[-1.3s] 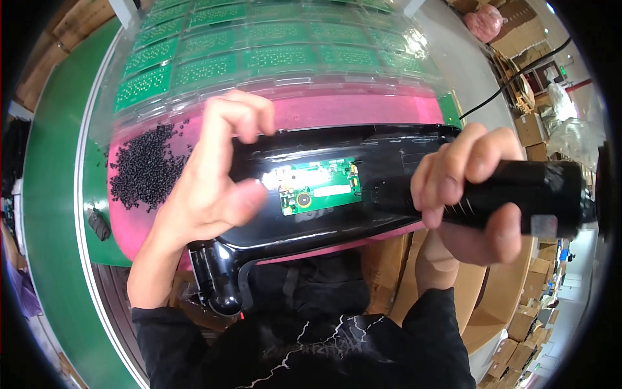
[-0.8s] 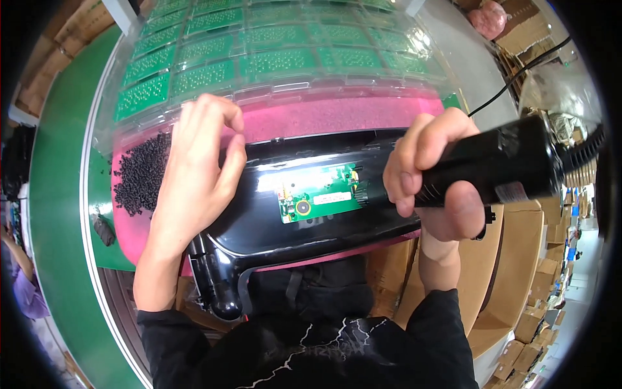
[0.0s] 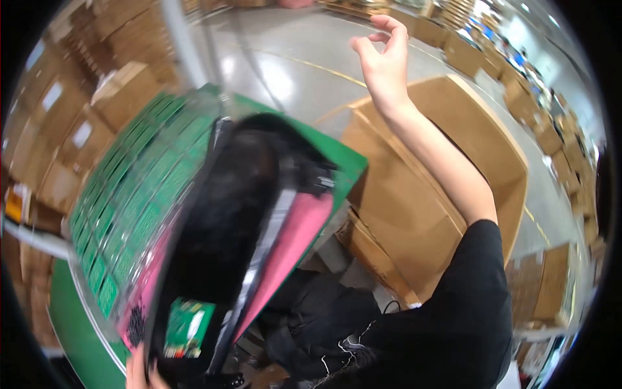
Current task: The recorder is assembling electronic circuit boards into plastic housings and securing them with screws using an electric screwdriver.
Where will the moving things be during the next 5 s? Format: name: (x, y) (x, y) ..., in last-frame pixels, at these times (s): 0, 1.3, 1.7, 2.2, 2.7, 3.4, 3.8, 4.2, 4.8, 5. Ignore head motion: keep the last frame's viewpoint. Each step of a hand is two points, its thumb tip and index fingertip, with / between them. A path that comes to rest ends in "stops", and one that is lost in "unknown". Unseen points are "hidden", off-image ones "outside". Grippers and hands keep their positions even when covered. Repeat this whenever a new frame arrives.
black plastic housing with circuit board: (224, 248) outside stops
black plastic housing: hidden (430, 139) (458, 93) (260, 264) (257, 258) (262, 268) stops
green circuit board: hidden hidden hidden hidden hidden (150, 271) (197, 287) (220, 293) (228, 300) (217, 288)
left hand: (157, 348)/(144, 341) (121, 380)/(116, 372) (190, 308)/(183, 291) (196, 285)/(189, 277) (194, 281)/(184, 276) (164, 291)/(130, 266) (204, 312)/(175, 276) (224, 322)/(202, 292) (235, 335)/(213, 300) (228, 324)/(203, 290)
right hand: (360, 48)/(378, 28) (443, 160)/(440, 163) (482, 80)/(471, 79) (304, 264)/(296, 258) (127, 237)/(124, 218) (169, 251)/(148, 248) (229, 252)/(220, 241) (267, 283)/(229, 252) (274, 290)/(237, 269) (261, 274)/(220, 252)

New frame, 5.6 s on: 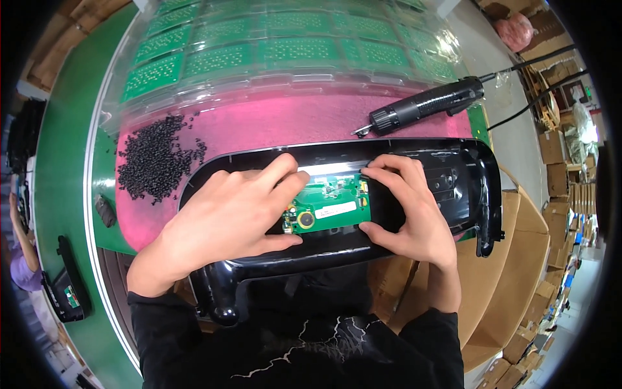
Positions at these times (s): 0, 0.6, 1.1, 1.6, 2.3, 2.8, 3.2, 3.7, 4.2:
black electric screwdriver: (425, 106) (425, 106) (414, 68) (432, 125) (464, 253) (449, 266) (446, 270) (443, 263) (481, 231)
green circuit board: (328, 203) (314, 212) stops
left hand: (289, 235)/(298, 177) (238, 132)/(228, 106) (203, 146)/(207, 136) (270, 176)/(277, 161) (287, 210)/(289, 176) (286, 218)/(280, 177) (294, 232)/(288, 206) (292, 230)/(296, 203) (281, 199)/(276, 188)
right hand: (372, 225)/(370, 171) (464, 143)/(472, 99) (459, 42)/(471, 34) (533, 99)/(472, 58) (544, 364)/(568, 266) (518, 385)/(551, 283) outside/(539, 287) (518, 379)/(538, 282) (542, 331)/(520, 215)

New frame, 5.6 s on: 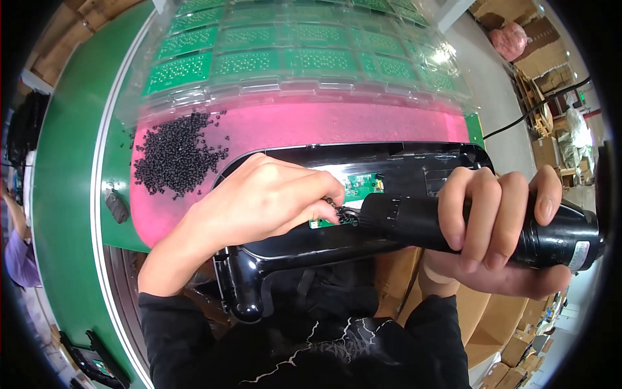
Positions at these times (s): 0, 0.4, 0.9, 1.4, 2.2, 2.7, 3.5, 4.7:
black electric screwdriver: (476, 227) (469, 219) (442, 167) (427, 158) (471, 217) (469, 223) (431, 217) (499, 195)
black plastic housing: (345, 207) (345, 207) (340, 207) (338, 206) (344, 206) (344, 206) (345, 208) (357, 202)
left hand: (333, 218)/(330, 198) (331, 223)/(329, 196) (312, 150)/(293, 160) (310, 151)/(310, 143) (334, 216)/(332, 197) (333, 200)/(329, 189) (331, 171)/(328, 160) (313, 224)/(335, 172)
right hand: (557, 294)/(549, 204) (560, 275)/(543, 190) (533, 182)/(435, 114) (472, 183)/(367, 119) (564, 296)/(552, 196) (540, 297)/(490, 196) (413, 332)/(359, 221) (542, 239)/(481, 163)

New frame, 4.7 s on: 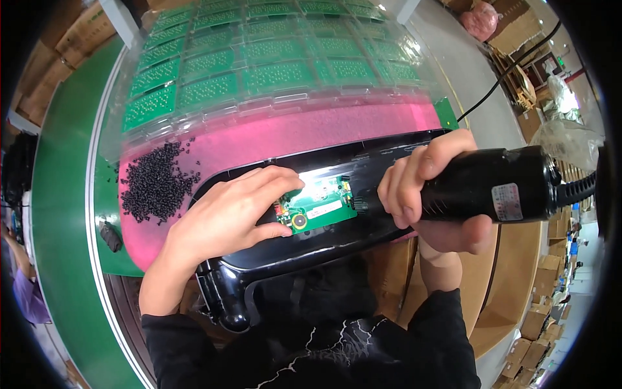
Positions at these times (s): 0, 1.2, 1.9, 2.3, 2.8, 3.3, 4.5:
black electric screwdriver: (462, 188) (384, 92) (383, 105) stops
black plastic housing: (326, 209) (342, 190) hidden hidden hidden hidden (64, 288)
black plastic housing: hidden (520, 273) (479, 254) (478, 259) (481, 260) (568, 203) (341, 198)
green circuit board: (316, 204) (290, 201) hidden hidden hidden hidden (68, 294)
left hand: (285, 235)/(299, 183) (238, 175)/(233, 162) (73, 155)/(68, 152) (90, 104)/(84, 101) (125, 89)/(120, 86) (45, 179)/(39, 162) (272, 163)/(273, 151)
right hand: (505, 236)/(432, 158) (412, 86)/(408, 82) (466, 234)/(470, 236) (464, 245)/(460, 253) (492, 264)/(480, 261) (554, 197)/(556, 201) (165, 91)/(160, 79)

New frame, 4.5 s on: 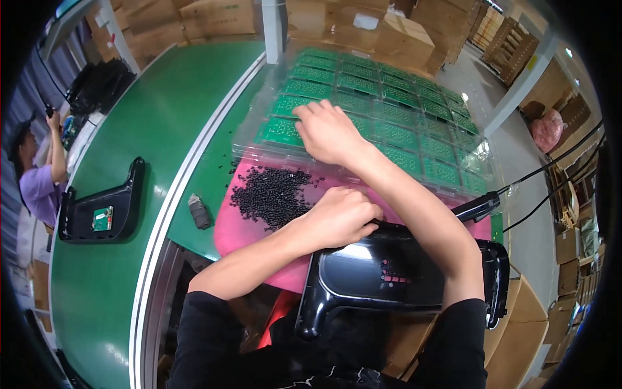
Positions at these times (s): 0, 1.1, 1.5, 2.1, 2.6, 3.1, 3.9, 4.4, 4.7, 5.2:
black electric screwdriver: (466, 211) (466, 211) (466, 211) (466, 211) (466, 211) (466, 211) (448, 204) (455, 184) (442, 223) (442, 277)
black plastic housing: (398, 272) (379, 272) stops
green circuit board: hidden (424, 234) (402, 292) (397, 271) (388, 259) (381, 254) (377, 257) stops
left hand: (370, 228)/(372, 218) (385, 253)/(398, 208) (368, 302)/(404, 262) (360, 282)/(386, 243) (350, 275)/(367, 237) (347, 270)/(363, 233) (296, 192)/(299, 184) (317, 190)/(322, 180) (358, 230)/(362, 219) (355, 242)/(362, 235)
right hand: (301, 127)/(298, 113) (436, 266)/(441, 243) (427, 301)/(434, 289) (417, 301)/(428, 260) (410, 283)/(417, 247) (407, 279)/(413, 243) (472, 190)/(478, 174) (488, 165)/(476, 147) (515, 214)/(494, 177) (493, 344)/(511, 286)

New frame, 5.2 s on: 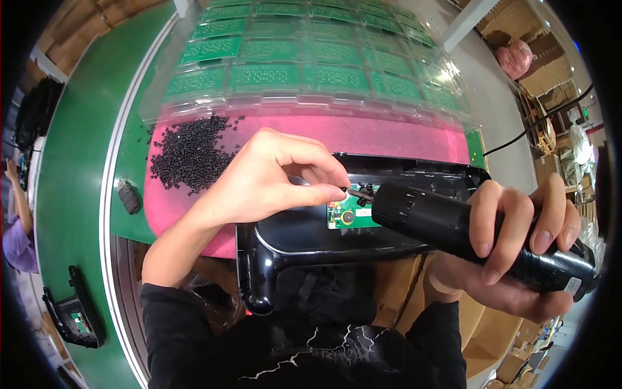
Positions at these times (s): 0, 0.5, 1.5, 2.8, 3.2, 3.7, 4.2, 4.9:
black electric screwdriver: (476, 235) (464, 251) (480, 200) (459, 212) (477, 233) (463, 227) (457, 193) (433, 165)
left hand: (332, 196)/(339, 183) (331, 201)/(339, 189) (323, 231)/(337, 185) (339, 219)/(340, 194) (338, 202)/(345, 192) (336, 205)/(342, 191) (325, 171)/(321, 166) (331, 187)/(333, 174)
right hand: (548, 319)/(562, 240) (523, 340)/(541, 270) (528, 217)/(489, 168) (541, 242)/(505, 199) (548, 285)/(540, 230) (539, 291)/(525, 218) (534, 214)/(471, 150) (424, 203)/(386, 141)

